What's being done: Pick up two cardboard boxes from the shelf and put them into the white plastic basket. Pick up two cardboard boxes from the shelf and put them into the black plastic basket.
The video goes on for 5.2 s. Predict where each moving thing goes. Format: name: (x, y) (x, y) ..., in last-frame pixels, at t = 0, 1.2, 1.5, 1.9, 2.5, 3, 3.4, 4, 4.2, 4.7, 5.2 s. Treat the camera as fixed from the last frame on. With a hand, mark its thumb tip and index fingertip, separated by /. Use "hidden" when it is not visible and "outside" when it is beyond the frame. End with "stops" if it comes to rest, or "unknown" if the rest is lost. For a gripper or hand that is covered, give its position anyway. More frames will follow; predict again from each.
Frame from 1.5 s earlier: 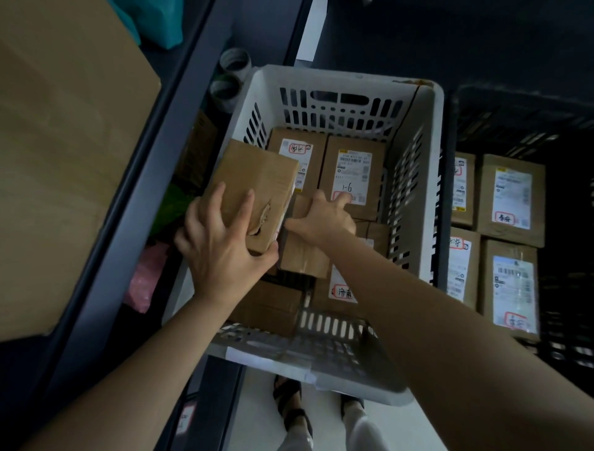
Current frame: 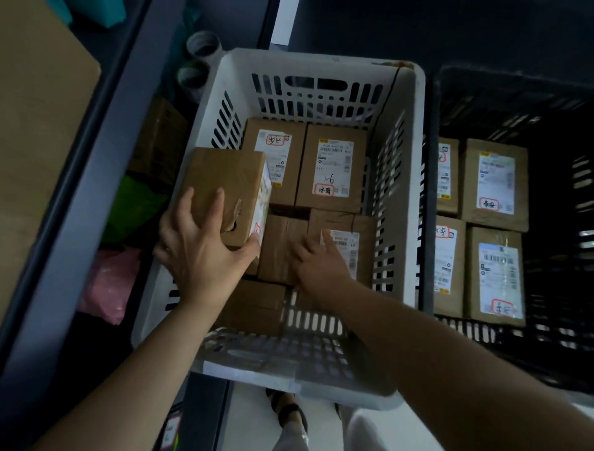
small cardboard box with torn side: (227, 200) (280, 143) (251, 121) (253, 127) stops
left hand: (257, 238)/(220, 192) (271, 178)/(260, 146) (235, 159)/(228, 130) (212, 178)/(210, 149) unknown
right hand: (296, 283)/(286, 253) (295, 167)/(299, 145) (256, 159)/(260, 136) (285, 178)/(276, 140) unknown

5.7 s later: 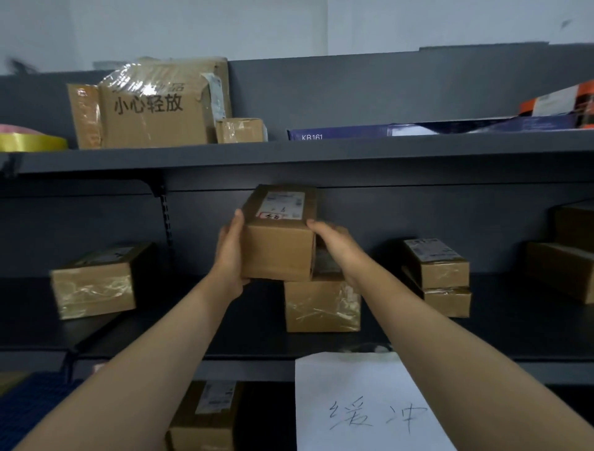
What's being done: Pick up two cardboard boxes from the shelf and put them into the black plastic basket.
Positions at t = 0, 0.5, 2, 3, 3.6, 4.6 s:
cardboard box marked 1-6: (278, 234) (257, 288) outside hidden hidden hidden
taped cardboard box marked 1-6: (322, 299) (315, 287) hidden hidden hidden hidden
left hand: (239, 208)/(243, 221) (215, 270)/(219, 276) unknown
right hand: (312, 220)/(311, 226) (331, 268)/(339, 280) unknown

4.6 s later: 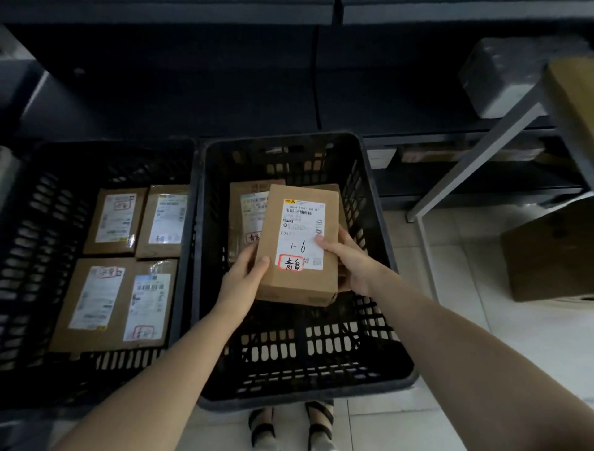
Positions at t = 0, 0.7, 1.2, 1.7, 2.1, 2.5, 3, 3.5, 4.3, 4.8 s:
cardboard box marked 1-6: (299, 244) (273, 303) (260, 319) (263, 322) (263, 322) hidden hidden hidden hidden hidden
left hand: (268, 256)/(261, 236) (234, 293)/(242, 281) (244, 303)/(255, 287) (100, 355)/(126, 316) unknown
right hand: (313, 242)/(332, 226) (280, 294)/(293, 280) (270, 315)/(280, 293) (201, 310)/(200, 277) unknown

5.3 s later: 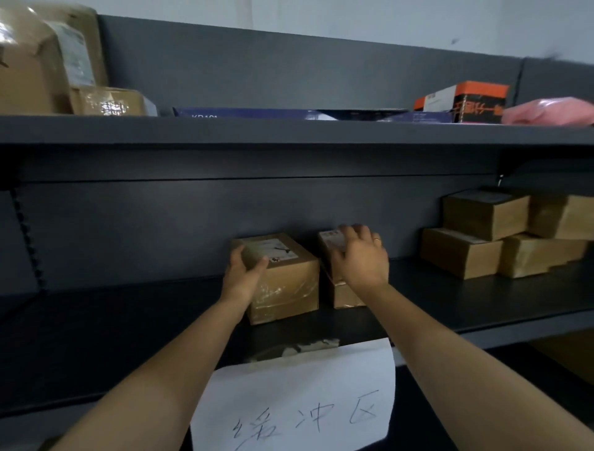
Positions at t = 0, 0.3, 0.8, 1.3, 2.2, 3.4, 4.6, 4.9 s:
cardboard box with black scribble on label: (278, 277) (298, 273) (328, 274) (374, 275) (368, 273) stops
flat small cardboard box with label: (336, 251) (349, 252) (375, 254) (420, 252) (415, 255) (424, 255) stops
flat small cardboard box: (343, 293) (354, 293) (383, 295) (432, 294) stops
long cardboard box with yellowish tape: (562, 216) (562, 216) (562, 216) (562, 216) (562, 216) (558, 214) outside (541, 228)
left hand: (265, 254)/(244, 243) (280, 252)/(266, 243) (313, 253)/(295, 247) (363, 252)/(349, 262) (351, 248)/(342, 253) (580, 228)/(557, 200) outside/(590, 206) outside/(532, 225)
right hand: (335, 244)/(341, 225) (355, 247)/(363, 257) (390, 238)/(388, 260) (442, 249)/(440, 252) (432, 236)/(429, 249) outside outside outside

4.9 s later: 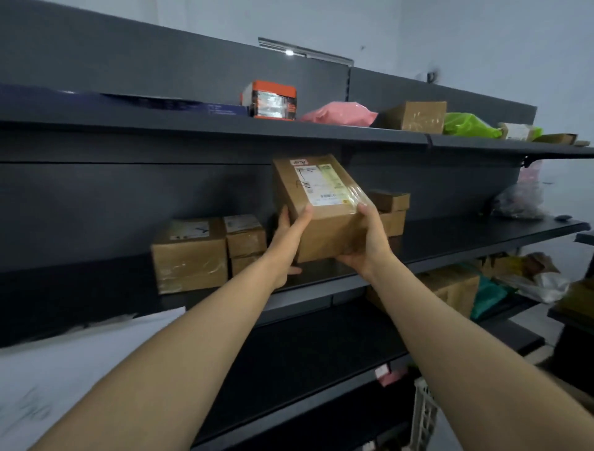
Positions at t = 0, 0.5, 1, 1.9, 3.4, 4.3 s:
cardboard box with black scribble on label: (190, 255) (190, 255) (181, 254) (141, 237) outside outside
long cardboard box with yellowish tape: (321, 206) (108, 214) (41, 255) (11, 243) outside outside
left hand: (310, 203)/(290, 202) (84, 205)/(79, 212) (15, 234)/(12, 246) outside/(8, 252) outside outside
right hand: (354, 205)/(357, 212) (184, 200)/(188, 208) (142, 251)/(147, 245) (142, 237)/(162, 233) outside outside

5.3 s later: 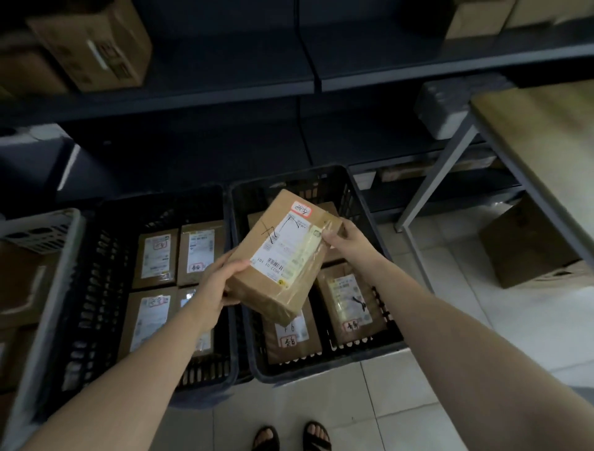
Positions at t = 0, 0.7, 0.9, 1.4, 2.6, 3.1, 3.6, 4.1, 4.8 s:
long cardboard box with yellowish tape: (281, 255) (265, 228) (238, 203) (190, 236) (127, 249) (9, 306) hidden hidden hidden
left hand: (254, 264)/(250, 250) (216, 239)/(186, 240) (235, 223)/(230, 228) (163, 256)/(175, 259) (63, 273)/(72, 256) outside unknown
right hand: (321, 229)/(334, 219) (293, 232)/(316, 219) (261, 234)/(280, 217) (213, 239)/(226, 234) (140, 256)/(137, 236) outside unknown

